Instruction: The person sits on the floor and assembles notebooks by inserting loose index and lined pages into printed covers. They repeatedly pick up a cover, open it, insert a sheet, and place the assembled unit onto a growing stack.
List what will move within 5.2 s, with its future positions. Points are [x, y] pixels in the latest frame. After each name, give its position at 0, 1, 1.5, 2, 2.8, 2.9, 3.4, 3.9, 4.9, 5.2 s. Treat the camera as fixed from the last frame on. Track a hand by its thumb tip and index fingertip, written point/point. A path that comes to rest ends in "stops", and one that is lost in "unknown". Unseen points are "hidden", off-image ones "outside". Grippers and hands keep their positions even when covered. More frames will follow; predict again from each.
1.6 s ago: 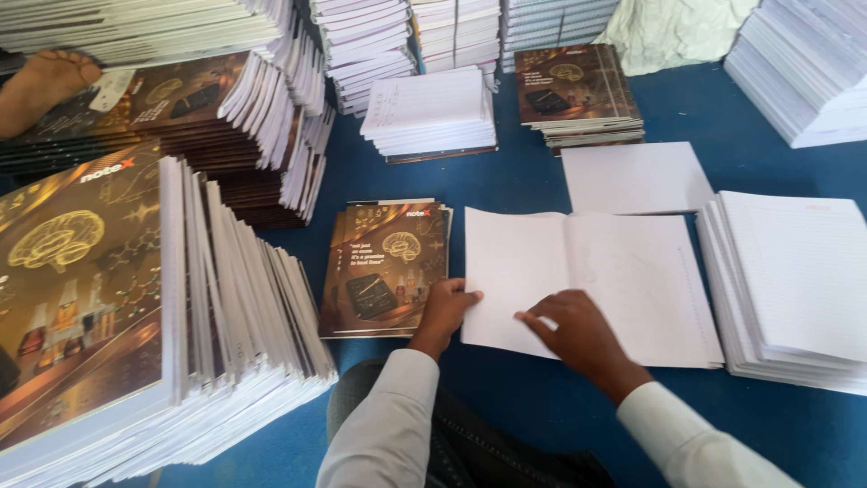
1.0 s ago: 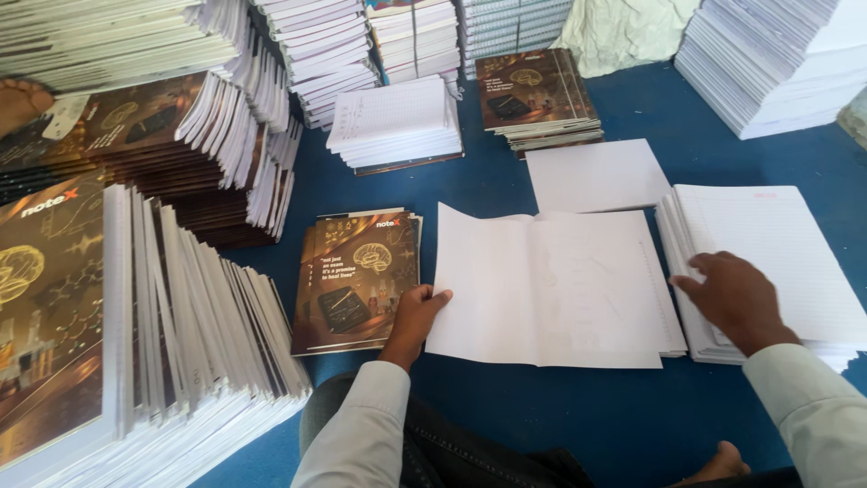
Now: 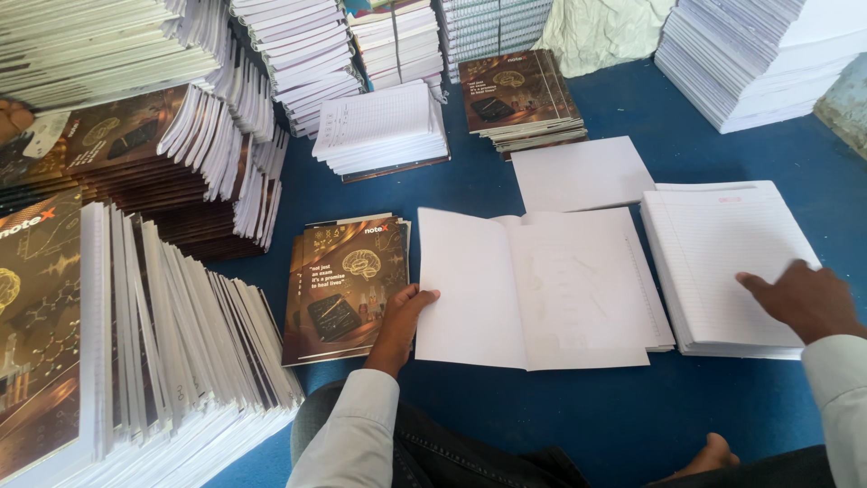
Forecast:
folded white index sheet: [523, 290] [520, 290] [502, 292] [541, 301] [539, 266] [538, 266] [540, 262] [539, 263] [528, 265] [531, 268]
bundle of lined pages: [734, 266] [680, 234] [580, 267] [586, 264] hidden hidden hidden hidden hidden hidden
left hand: [435, 292]/[440, 293] [441, 288]/[447, 288] [445, 284]/[451, 288] [495, 283]/[507, 286] [472, 270]/[491, 271] [470, 270]/[490, 270] [468, 265]/[489, 267] [468, 264]/[489, 265] [480, 274]/[491, 271] [477, 272]/[489, 271]
right hand: [745, 279]/[792, 300] [723, 254]/[734, 245] [613, 281]/[627, 266] [604, 290]/[613, 278] [583, 289]/[582, 262] [583, 290]/[581, 264] [588, 290]/[584, 260] [584, 292]/[581, 261] [572, 294]/[571, 267] [611, 254]/[577, 270]

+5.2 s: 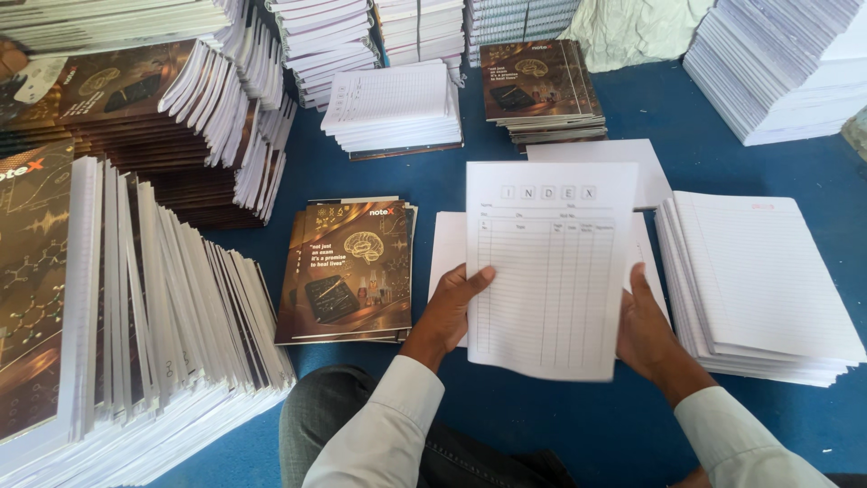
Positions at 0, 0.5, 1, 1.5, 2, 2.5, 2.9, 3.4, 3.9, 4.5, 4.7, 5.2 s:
folded white index sheet: [547, 270] [545, 279] [534, 267] [555, 269] [556, 269] [568, 265] [586, 258] [582, 265] [598, 277] hidden hidden hidden
brown noteX notebook cover: [351, 268] [351, 268] [351, 268] [351, 268] [358, 268] [424, 270] [431, 270] [467, 270] [517, 289] [534, 269] stops
left hand: [491, 269]/[503, 269] [487, 271]/[501, 271] [481, 269]/[492, 266] [425, 282]/[386, 266] [411, 282]/[405, 285] [466, 280]/[454, 295] [473, 280]/[463, 296] [507, 292]/[494, 300] [492, 291]/[476, 276] [459, 254]/[479, 255] stops
right hand: [634, 262]/[592, 275] [607, 263]/[589, 269] [577, 307]/[575, 287] [592, 301]/[591, 279] [591, 301]/[595, 280] [604, 293]/[605, 277] [618, 289]/[618, 271] [605, 295]/[606, 278] [592, 305]/[587, 290] [598, 301]/[584, 281] [596, 305]/[584, 287] [596, 308]/[584, 292]

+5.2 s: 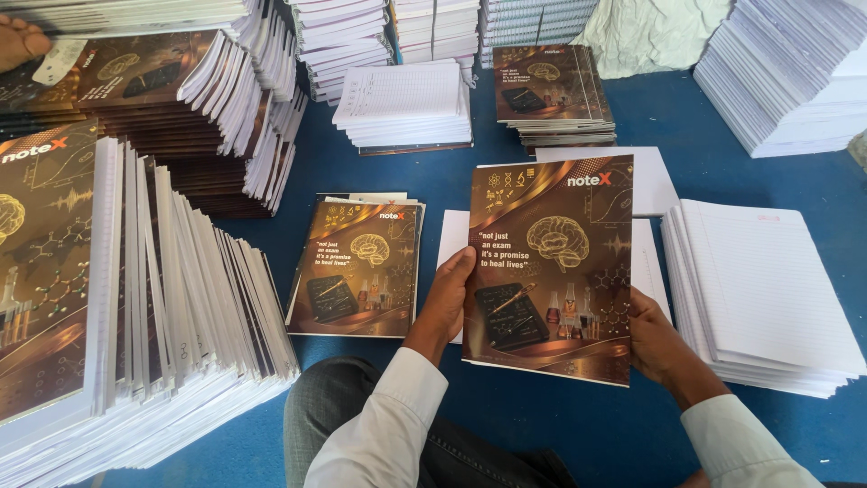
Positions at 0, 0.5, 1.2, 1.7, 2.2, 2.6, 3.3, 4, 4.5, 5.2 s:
brown noteX notebook cover: [550, 268] [552, 269] [542, 274] [527, 259] [507, 237] [331, 169] outside outside outside outside
left hand: [470, 248]/[492, 249] [477, 250]/[495, 255] [475, 258]/[490, 265] [456, 249]/[474, 250] [403, 236]/[430, 246] [390, 261]/[406, 268] [381, 257]/[405, 270] [393, 267]/[407, 278] [398, 269]/[411, 277] [403, 265]/[414, 272]
right hand: [604, 310]/[592, 294] [602, 314]/[590, 306] [585, 323]/[575, 303] [622, 278]/[601, 284] [569, 302]/[557, 284] [423, 240]/[409, 226] outside outside/[39, 322] [5, 332]/[111, 347] [119, 281]/[147, 278]

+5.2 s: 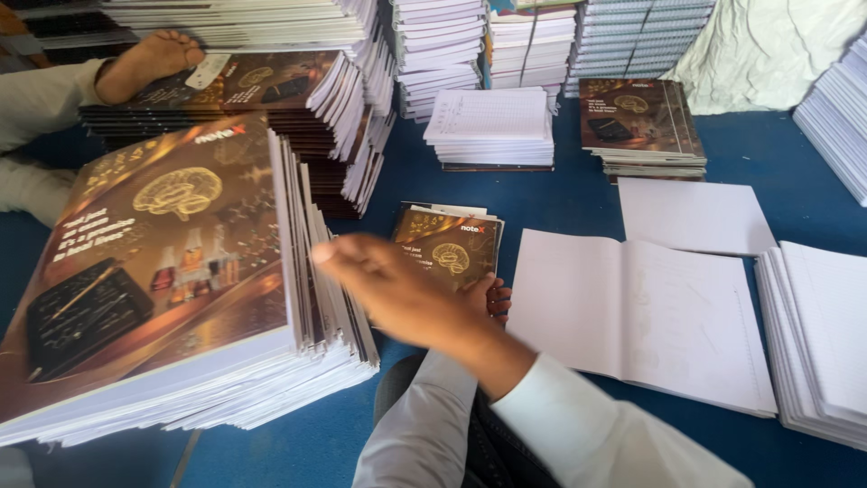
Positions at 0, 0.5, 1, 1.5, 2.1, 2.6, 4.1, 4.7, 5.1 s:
folded white index sheet: [630, 312] [630, 312] [631, 307] [639, 307] [645, 307] [651, 308] [647, 304] [641, 303] [638, 301]
bundle of lined pages: [832, 325] [832, 325] [832, 325] [832, 325] [832, 325] [832, 325] outside outside outside
left hand: [490, 275]/[499, 283] [509, 300]/[512, 311] [514, 298]/[518, 300] [521, 282]/[521, 293] [548, 303]/[543, 308] [543, 299]/[545, 302] [546, 297]/[546, 301] [546, 299]/[552, 291] [549, 294]/[550, 296]
right hand: [319, 257]/[319, 259] [534, 289]/[538, 283] [536, 354]/[540, 341] [553, 323]/[570, 340] [588, 328]/[592, 329] [795, 341]/[835, 317] [794, 362]/[826, 360] [836, 360]/outside [858, 357]/outside

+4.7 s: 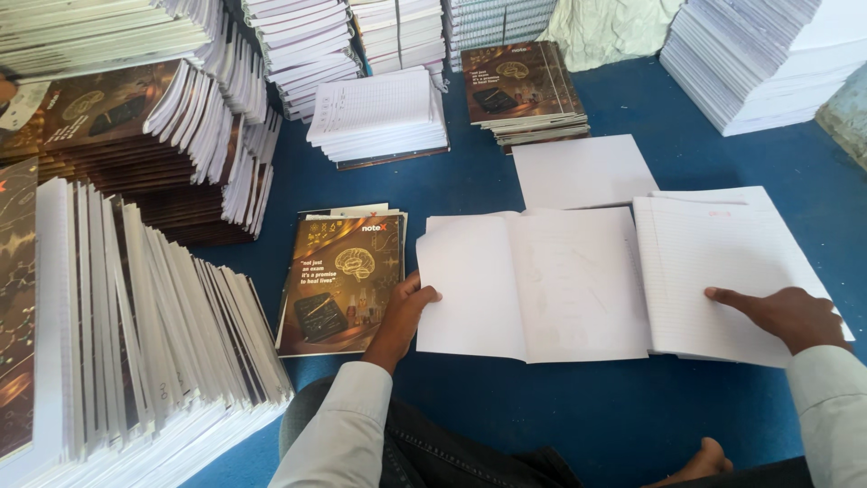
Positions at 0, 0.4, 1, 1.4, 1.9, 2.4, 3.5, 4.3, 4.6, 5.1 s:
folded white index sheet: [523, 286] [520, 284] [520, 286] [492, 290] [542, 284] [544, 282] [540, 278] [531, 260] [526, 263] [543, 270]
bundle of lined pages: [725, 278] [701, 281] [652, 255] [572, 281] [593, 271] hidden hidden hidden hidden hidden
left hand: [437, 296]/[445, 286] [440, 290]/[444, 291] [438, 286]/[445, 284] [451, 280]/[455, 270] [503, 275]/[514, 279] [481, 274]/[485, 275] [489, 273]/[498, 279] [486, 266]/[495, 264] [483, 265]/[490, 266] [419, 286]/[378, 268]
right hand: [708, 300]/[770, 317] [721, 296]/[762, 312] [690, 272]/[696, 261] [604, 289]/[608, 279] [592, 297]/[594, 291] [590, 296]/[580, 282] [581, 294]/[573, 285] [611, 259]/[578, 267] [573, 291]/[572, 279] [584, 294]/[582, 280]

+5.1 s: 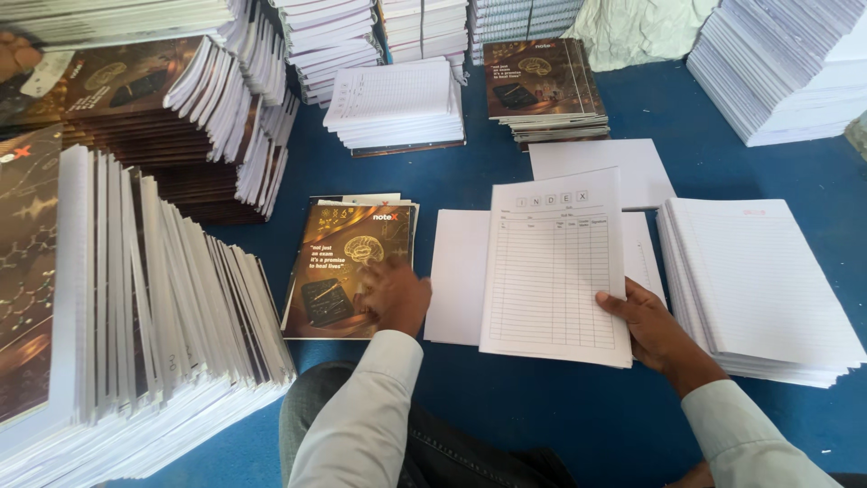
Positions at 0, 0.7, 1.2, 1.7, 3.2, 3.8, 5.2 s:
brown noteX notebook cover: [348, 268] [378, 270] [403, 275] [478, 281] [529, 264] [533, 261] [529, 255]
left hand: [429, 279]/[389, 259] [438, 296]/[421, 291] [446, 277]/[438, 283] [529, 298]/[515, 298] [465, 258]/[470, 249] [458, 252]/[470, 243] [472, 257]/[481, 258]
right hand: [598, 295]/[597, 281] [599, 299]/[596, 285] [599, 297]/[596, 282] [579, 305]/[579, 290] [591, 293]/[578, 273] [596, 299]/[578, 275] [594, 289]/[594, 262]

